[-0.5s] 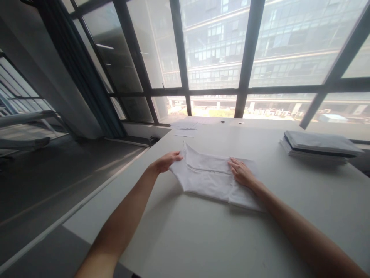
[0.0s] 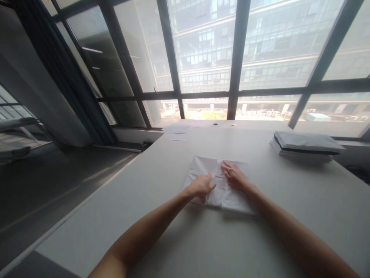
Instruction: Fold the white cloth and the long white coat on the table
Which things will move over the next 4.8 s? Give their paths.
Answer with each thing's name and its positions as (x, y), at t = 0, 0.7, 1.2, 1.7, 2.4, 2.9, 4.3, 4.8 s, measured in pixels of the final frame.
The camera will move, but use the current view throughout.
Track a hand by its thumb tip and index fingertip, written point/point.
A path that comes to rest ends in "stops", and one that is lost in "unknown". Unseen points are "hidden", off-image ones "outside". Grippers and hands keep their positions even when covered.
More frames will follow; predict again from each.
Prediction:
left hand: (215, 183)/(214, 180) (211, 172)/(210, 164) (213, 164)/(212, 158) (217, 165)/(216, 160) (217, 172)/(217, 165) (220, 175)/(219, 167) stops

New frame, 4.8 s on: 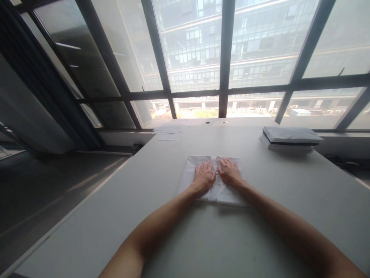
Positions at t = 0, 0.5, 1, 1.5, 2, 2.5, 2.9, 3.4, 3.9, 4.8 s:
left hand: (215, 173)/(213, 165) (215, 173)/(213, 165) (215, 172)/(213, 165) (199, 163)/(199, 158) (200, 163)/(199, 158) (200, 164)/(199, 158) (200, 164)/(199, 158) (206, 166)/(205, 159) (209, 169)/(208, 161) (209, 169)/(208, 161)

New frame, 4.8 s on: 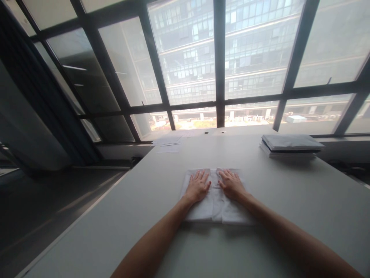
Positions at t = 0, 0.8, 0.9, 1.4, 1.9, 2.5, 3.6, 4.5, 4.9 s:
left hand: (210, 182)/(208, 174) (210, 182)/(208, 173) (210, 182)/(209, 173) (202, 176)/(201, 170) (208, 190)/(208, 180) (207, 217)/(207, 199) (208, 186)/(210, 177) (210, 187)/(211, 175) (213, 188)/(214, 177)
right hand: (219, 181)/(218, 173) (222, 180)/(218, 173) (222, 180)/(218, 172) (222, 180)/(219, 173) (222, 180)/(219, 173) (220, 184)/(216, 175) (237, 169)/(234, 170) (243, 187)/(244, 185) (238, 180)/(239, 178)

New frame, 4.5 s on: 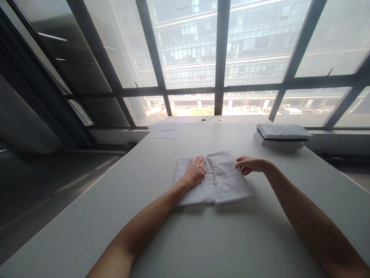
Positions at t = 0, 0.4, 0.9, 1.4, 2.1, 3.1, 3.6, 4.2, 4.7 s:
white cloth: (212, 179) (211, 178) (211, 179) (211, 179) (201, 178) (191, 181) stops
left hand: (204, 169)/(206, 160) (207, 171)/(208, 161) (212, 172)/(212, 167) (209, 178)/(209, 169) (201, 180)/(205, 185) (184, 171)/(189, 166) (187, 186)/(193, 182) (192, 198)/(197, 189) (190, 197)/(197, 188)
right hand: (234, 170)/(236, 168) (230, 163)/(231, 161) (229, 163)/(231, 161) (228, 162)/(232, 160) (211, 155)/(214, 155) (196, 159)/(197, 154) (197, 158)/(196, 154) (196, 160)/(194, 157) (213, 200)/(202, 188)

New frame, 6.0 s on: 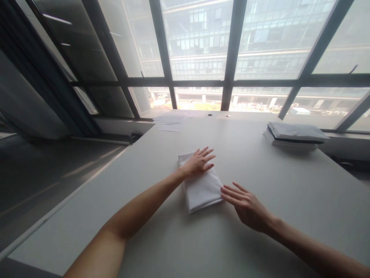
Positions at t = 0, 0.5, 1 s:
white cloth: (200, 182) (202, 181) (221, 170)
left hand: (212, 166)/(216, 159) (211, 165)/(214, 160) (196, 160)/(196, 155)
right hand: (238, 202)/(219, 198) (196, 216)/(191, 194) (236, 164)/(237, 171)

